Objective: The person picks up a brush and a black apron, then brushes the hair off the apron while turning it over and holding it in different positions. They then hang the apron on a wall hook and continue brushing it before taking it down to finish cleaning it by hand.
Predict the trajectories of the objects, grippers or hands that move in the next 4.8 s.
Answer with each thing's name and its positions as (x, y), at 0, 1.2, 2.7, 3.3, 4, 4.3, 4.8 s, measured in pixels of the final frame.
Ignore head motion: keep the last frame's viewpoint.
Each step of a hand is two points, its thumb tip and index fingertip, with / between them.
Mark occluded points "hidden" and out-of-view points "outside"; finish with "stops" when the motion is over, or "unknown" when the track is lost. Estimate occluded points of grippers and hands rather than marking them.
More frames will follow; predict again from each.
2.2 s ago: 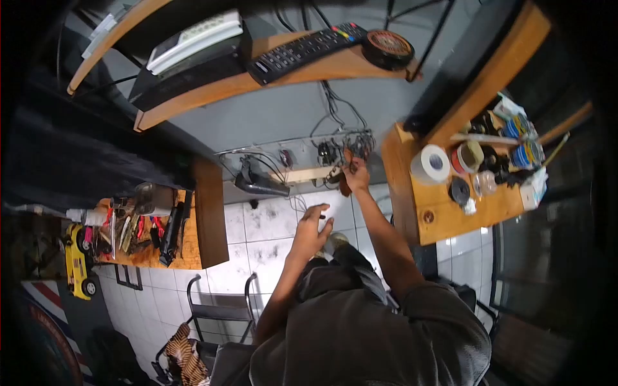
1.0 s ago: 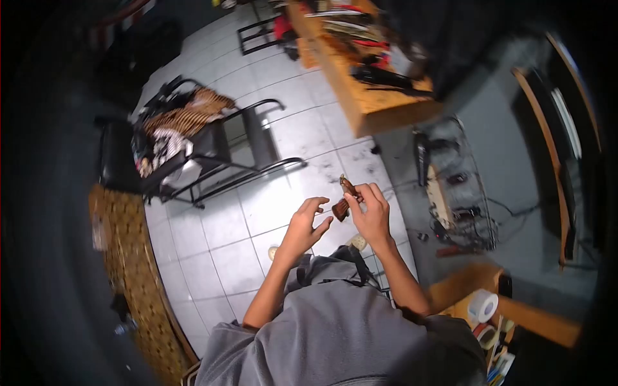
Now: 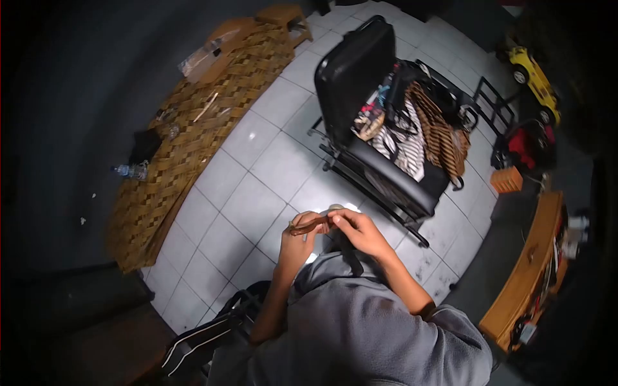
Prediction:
wooden brush with brown bristles: (309, 226) (296, 9) (464, 23) (472, 65) (425, 61) (406, 82) (403, 57)
black apron: (420, 82) (420, 82) (420, 82) (420, 82) (420, 82) (396, 114) (421, 89)
left hand: (322, 226)/(323, 218) (273, 11)/(276, 10) (454, 14)/(457, 17) (481, 61)/(481, 65) (447, 73)/(443, 77) (407, 90)/(406, 104) (427, 59)/(424, 74)
right hand: (336, 218)/(330, 216) (288, 14)/(296, 13) (453, 15)/(461, 24) (469, 54)/(468, 61) (433, 59)/(423, 59) (410, 74)/(398, 75) (420, 60)/(409, 62)

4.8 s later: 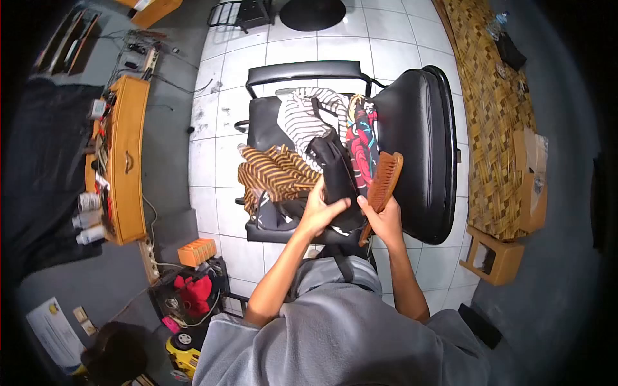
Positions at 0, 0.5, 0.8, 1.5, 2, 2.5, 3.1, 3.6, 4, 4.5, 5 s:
wooden brush with brown bristles: (382, 186) (372, 350) (376, 378) (406, 383) outside outside outside (389, 355) (379, 368) outside (394, 334)
black apron: (334, 176) (333, 313) (332, 350) (387, 382) outside outside outside outside outside outside outside
left hand: (350, 201)/(342, 173) (332, 354)/(334, 352) outside/(337, 382) outside outside outside outside outside outside outside outside
right hand: (359, 202)/(371, 191) (343, 366)/(352, 331) outside/(362, 365) outside/(400, 384) outside outside outside (397, 362)/(399, 358) (389, 374)/(390, 367) outside (399, 338)/(407, 334)

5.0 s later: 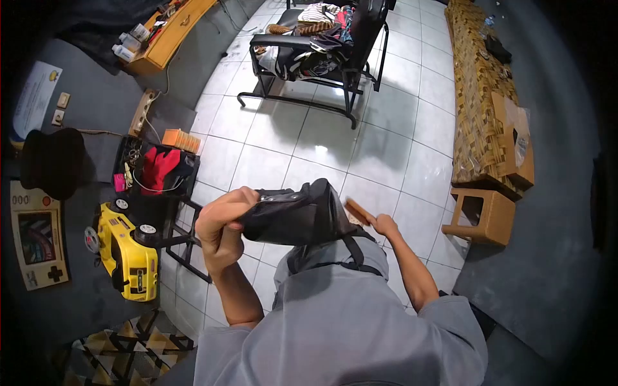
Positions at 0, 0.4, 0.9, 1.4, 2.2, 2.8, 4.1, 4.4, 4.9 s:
wooden brush with brown bristles: (359, 212) (307, 177) (327, 161) (348, 216) (330, 194) (356, 222) (320, 196) (307, 178) (350, 226)
black apron: (297, 215) (286, 218) (268, 214) (231, 224) (235, 225) (242, 233) (249, 220) (243, 197) (225, 243)
left hand: (242, 225)/(255, 213) (248, 241)/(259, 230) (243, 199)/(247, 193) (202, 200)/(212, 188) (231, 208)/(233, 180) (229, 219)/(229, 178) (241, 207)/(239, 174) (254, 203)/(250, 174) (211, 219)/(208, 178)
right hand: (367, 216)/(377, 223) (339, 195)/(343, 204) (352, 185)/(347, 204) (353, 213)/(365, 219) (348, 207)/(354, 214) (354, 217)/(368, 220) (329, 206)/(338, 212) (325, 200)/(327, 215) (347, 222)/(362, 226)

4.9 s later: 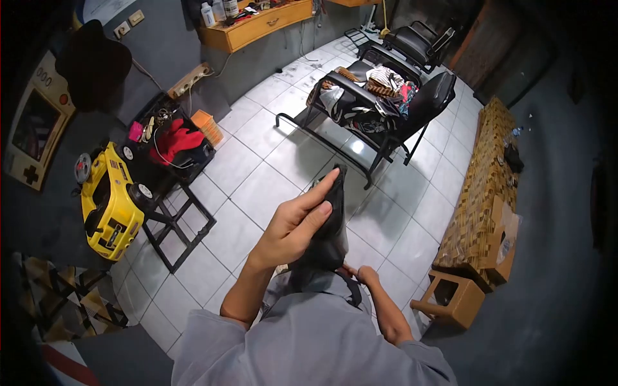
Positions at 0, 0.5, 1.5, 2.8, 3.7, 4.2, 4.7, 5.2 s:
wooden brush with brown bristles: (349, 270) (350, 239) (355, 253) (350, 270) (334, 230) (334, 253) (316, 181) (331, 137)
black apron: (326, 234) (338, 231) (336, 242) (338, 242) (266, 241) (272, 198) (312, 123) (321, 127)
left hand: (328, 208)/(335, 174) (343, 210)/(345, 173) (339, 224)/(345, 192) (359, 222)/(346, 222) (300, 234)/(289, 233) (279, 174)/(274, 178) (307, 123)/(300, 123) (309, 138)/(319, 124)
right hand: (348, 266)/(359, 274) (352, 233)/(348, 246) (354, 261)/(363, 266) (357, 271)/(364, 281) (341, 253)/(336, 269) (332, 251)/(343, 257) (327, 181)/(335, 188) (340, 139)/(344, 160)

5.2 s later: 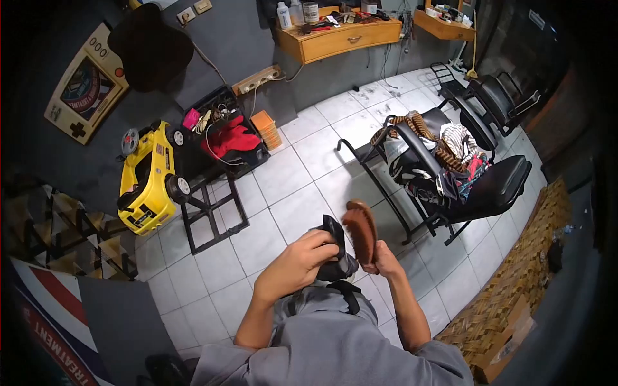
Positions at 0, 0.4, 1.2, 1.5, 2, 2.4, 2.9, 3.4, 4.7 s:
wooden brush with brown bristles: (361, 233) (349, 256) (333, 234) (325, 237) (331, 225) (339, 256) (334, 232) (331, 239) (339, 263)
black apron: (335, 253) (284, 250) (266, 250) (275, 243) (269, 242) (256, 231) (277, 233) (276, 243) (279, 239)
left hand: (319, 260)/(333, 252) (260, 239)/(271, 223) (259, 238)/(265, 228) (270, 233)/(279, 228) (270, 233)/(274, 225) (253, 230)/(253, 227) (274, 234)/(283, 226) (278, 230)/(281, 223) (268, 210)/(276, 199)
right hand: (369, 242)/(365, 261) (362, 257)/(373, 264) (346, 242)/(353, 255) (332, 237)/(331, 254) (345, 243)/(339, 260) (347, 264)/(358, 271) (341, 253)/(330, 268) (344, 256)/(338, 274) (346, 274)/(353, 283)

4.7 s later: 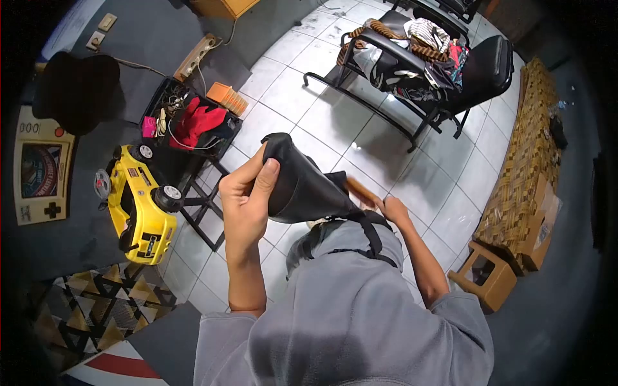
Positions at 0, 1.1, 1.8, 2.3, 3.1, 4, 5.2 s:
wooden brush with brown bristles: (363, 192) (325, 150) (320, 168) (361, 176) (360, 157) (322, 162) (361, 202)
black apron: (304, 188) (321, 163) (298, 168) (337, 174) (339, 180) (303, 187) (283, 189)
left hand: (273, 158)/(278, 141) (288, 146)/(268, 107) (314, 179)/(271, 138) (346, 197)/(296, 140) (326, 174)/(300, 140) (285, 155)/(280, 131) (263, 171)/(238, 125)
right hand: (376, 200)/(386, 207) (364, 181)/(362, 195) (369, 186)/(368, 203) (378, 192)/(383, 200) (386, 180)/(384, 196) (359, 185)/(351, 205) (369, 202)/(379, 209)

